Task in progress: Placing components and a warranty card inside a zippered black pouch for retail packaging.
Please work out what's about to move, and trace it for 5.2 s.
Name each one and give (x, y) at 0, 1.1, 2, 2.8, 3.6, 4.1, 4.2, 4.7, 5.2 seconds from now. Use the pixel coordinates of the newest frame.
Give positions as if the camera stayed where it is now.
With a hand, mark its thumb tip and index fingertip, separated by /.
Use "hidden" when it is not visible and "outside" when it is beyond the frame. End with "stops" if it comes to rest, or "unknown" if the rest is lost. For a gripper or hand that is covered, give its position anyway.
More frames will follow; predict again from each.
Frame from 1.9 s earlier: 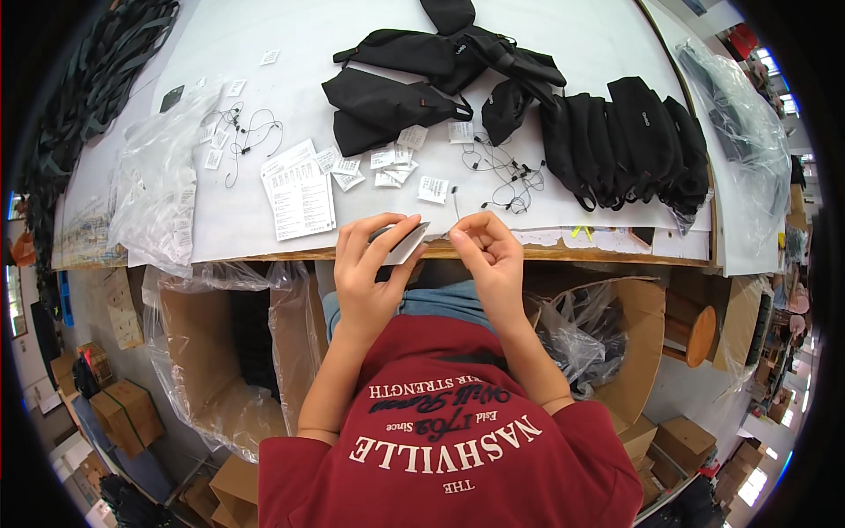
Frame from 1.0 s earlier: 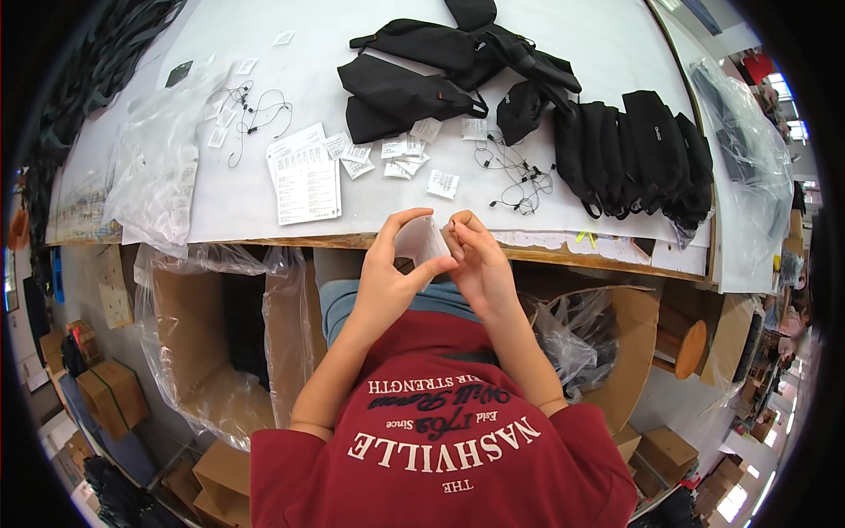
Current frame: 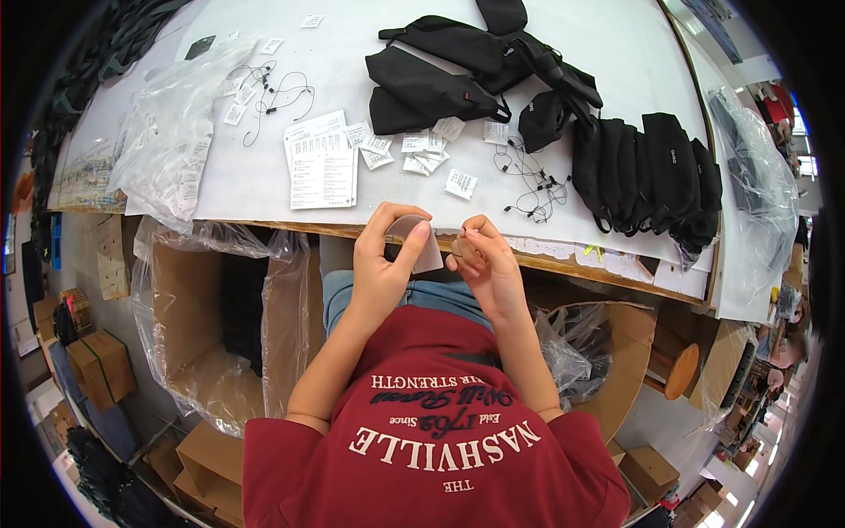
black zippered pouch: (433, 87) (433, 87) (433, 87) (433, 87) (433, 87) (434, 122) (434, 142) (438, 162) (442, 163)
black and white hang tags: (417, 246) (443, 248) (428, 247) (430, 254) (504, 232) (463, 212) (459, 207) (435, 262) (457, 242)
black tag string: hidden (463, 231) (466, 243) (457, 242) (523, 222) (476, 204) (474, 207) (467, 222) (458, 238)
left hand: (419, 229)/(424, 221) (468, 277)/(437, 217) (438, 245)/(436, 230) (441, 253)/(447, 239) (498, 152)/(493, 142) (426, 189)/(422, 178) (418, 218)/(414, 207) (422, 240)/(424, 231) (426, 246)/(429, 244)

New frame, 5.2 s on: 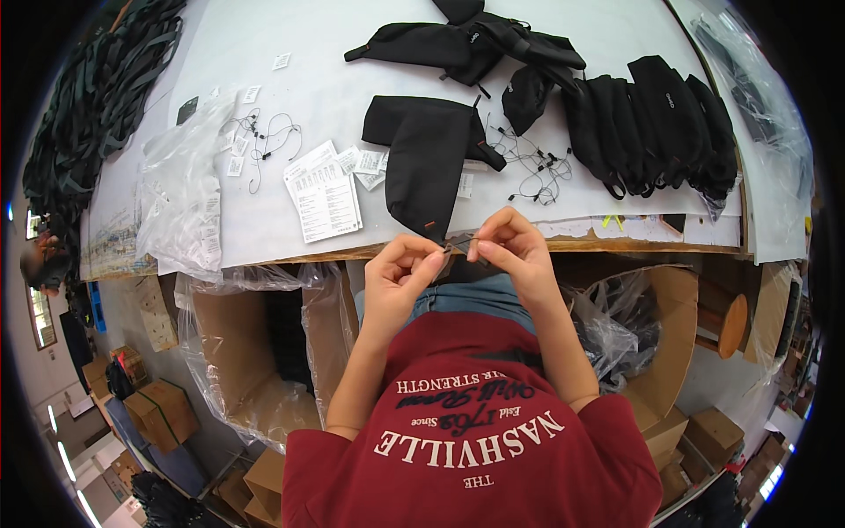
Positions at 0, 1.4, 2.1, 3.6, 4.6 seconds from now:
black zippered pouch: (425, 172) (428, 173) (426, 183) (435, 256) (442, 305)
black and white hang tags: (459, 246) hidden (496, 275) hidden hidden
black tag string: (459, 242) (454, 253) (495, 300) hidden hidden
left hand: (430, 255)/(432, 253) (450, 259)/(446, 257) (480, 297)/(482, 288) (408, 270)/(400, 263) (435, 335)/(423, 319)
right hand: (482, 243)/(483, 235) (461, 249)/(472, 256) (462, 192)/(454, 194) (493, 276)/(499, 240) (548, 185)/(526, 196)

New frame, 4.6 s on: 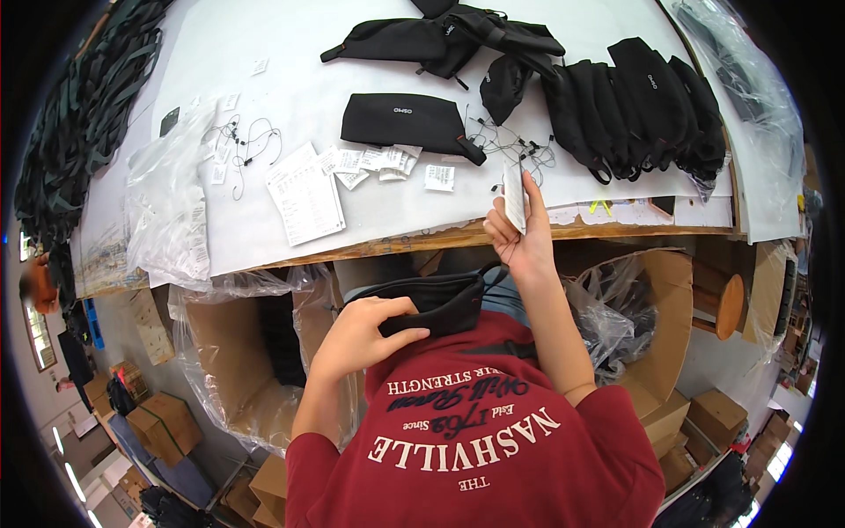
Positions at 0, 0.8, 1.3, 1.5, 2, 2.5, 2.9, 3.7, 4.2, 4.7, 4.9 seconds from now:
black zippered pouch: (429, 301) (450, 285) (444, 266) (451, 276) (443, 268) (443, 237) (408, 216) (442, 261) (426, 253) (432, 262) (421, 256)
folded white warranty card: (515, 198) (532, 209) hidden hidden hidden hidden hidden hidden hidden hidden hidden
left hand: (424, 332)/(410, 317) (435, 305)/(424, 290) (447, 295)/(449, 282) (446, 300)/(440, 287) (375, 166)/(372, 154) (378, 166)/(375, 157) (383, 241)/(373, 188) (448, 270)/(440, 230) (431, 251)/(435, 226) (439, 265)/(440, 239) (427, 253)/(434, 226)
right hand: (530, 174)/(508, 186) (543, 186)/(524, 205) (457, 267)/(474, 268) (464, 281)/(476, 271) (476, 294)/(500, 278) (480, 270)/(502, 259) (458, 261)/(473, 242) (486, 216)/(470, 206) (490, 213)/(499, 201) (478, 201)/(483, 194) (467, 219)/(471, 212)

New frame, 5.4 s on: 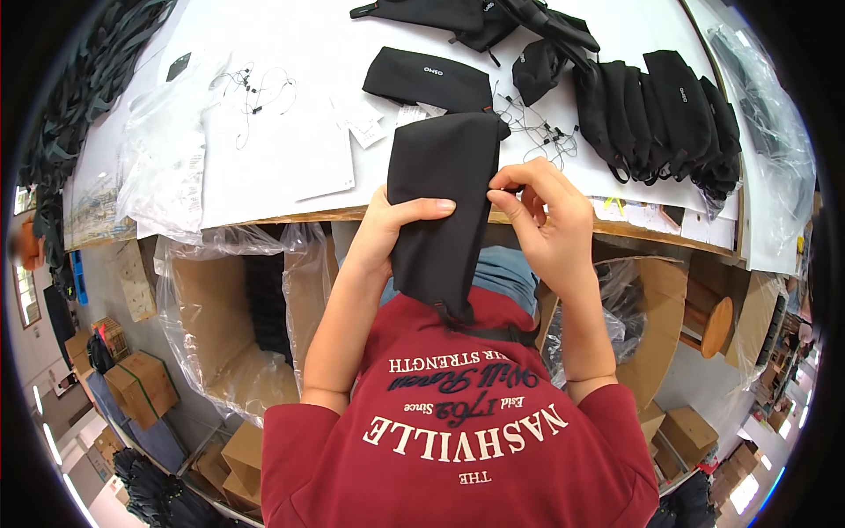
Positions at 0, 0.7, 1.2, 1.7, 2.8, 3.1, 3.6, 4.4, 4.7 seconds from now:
black zippered pouch: (442, 211) (450, 217) (398, 178) (426, 222) (462, 188) (497, 207) (660, 102) stops
left hand: (447, 206)/(447, 184) (460, 210)/(463, 180) (398, 163)/(409, 155) (428, 214)/(436, 167) (395, 188)/(396, 152) (408, 229)/(408, 188) (322, 176)/(285, 156) (290, 176)/(272, 179) (280, 180)/(260, 181)
right hand: (499, 191)/(506, 185) (518, 170)/(529, 166) (449, 278)/(455, 269) (495, 183)/(501, 182) (496, 228)/(495, 190) (523, 222)/(526, 193) (661, 134)/(683, 140) (533, 171)/(539, 166) (557, 151)/(564, 153)

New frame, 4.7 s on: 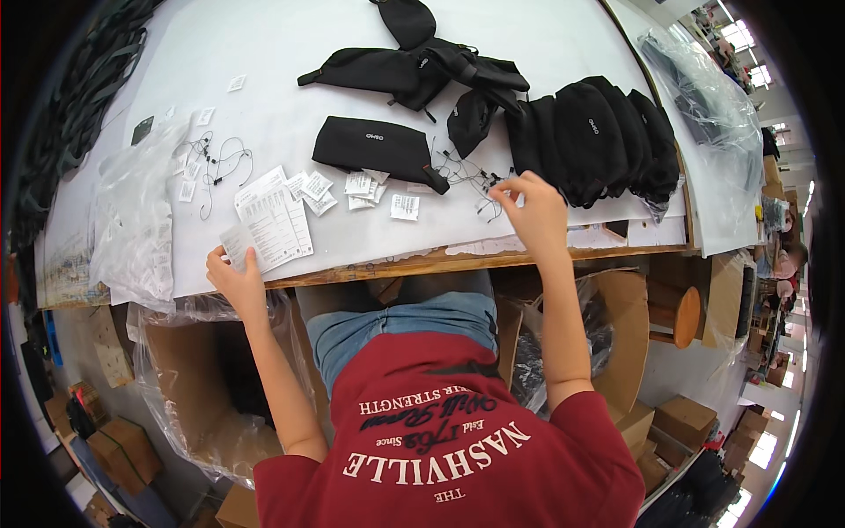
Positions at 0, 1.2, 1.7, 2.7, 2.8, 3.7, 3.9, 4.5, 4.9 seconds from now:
black and white hang tags: (238, 246) (272, 246) (314, 250) (385, 280) (383, 284) (393, 310) (416, 312) (414, 263) (413, 265)
black tag string: (492, 201) (441, 225) (500, 158) (419, 257) (408, 272) (404, 285) (411, 272) (426, 243) (424, 246)
left hand: (244, 249)/(225, 250) (297, 244)/(276, 233) (339, 251)/(320, 230) (390, 276)/(386, 267) (387, 282)/(385, 273) (399, 283)/(399, 280) (406, 285)/(404, 284) (384, 183)/(361, 165) (382, 169)/(362, 151)
right hand: (494, 195)/(501, 196) (456, 240)/(459, 231) (508, 163)/(513, 158) (416, 269)/(419, 259) (416, 274)/(419, 263) (413, 288)/(415, 278) (410, 289)/(412, 283) (429, 263)/(425, 269) (427, 264)/(423, 272)

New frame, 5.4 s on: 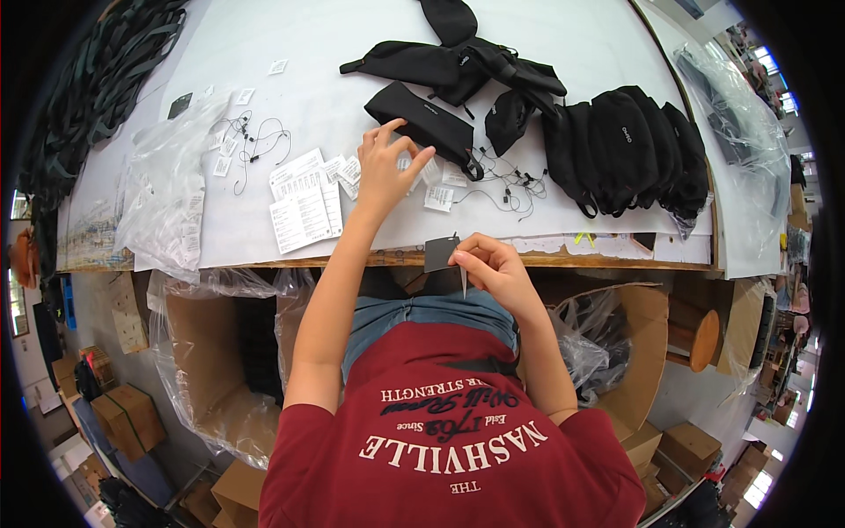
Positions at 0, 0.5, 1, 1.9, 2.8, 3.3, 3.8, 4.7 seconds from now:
black zippered pouch: (422, 123) (421, 126) (438, 166) (436, 177) stops
black and white hang tags: (445, 256) (478, 248) (466, 257) (445, 272) (462, 260) (461, 259) (465, 258) (437, 255)
black tag string: (457, 239) (490, 225) (473, 230) (441, 240) (458, 234) (458, 235) (456, 236) hidden
left hand: (426, 154)/(415, 148) (461, 184)/(469, 175) (446, 237)/(445, 229) (434, 236)/(434, 232) (448, 240)/(445, 244) (446, 238)/(444, 242) (447, 241)/(443, 244) (390, 234)/(397, 223)
right hand: (458, 257)/(454, 265) (486, 240)/(479, 243) (463, 241)/(464, 234) (453, 256)/(453, 246) (469, 234)/(464, 239) (467, 237)/(460, 240) (464, 238)/(460, 238) (461, 210)/(463, 192)

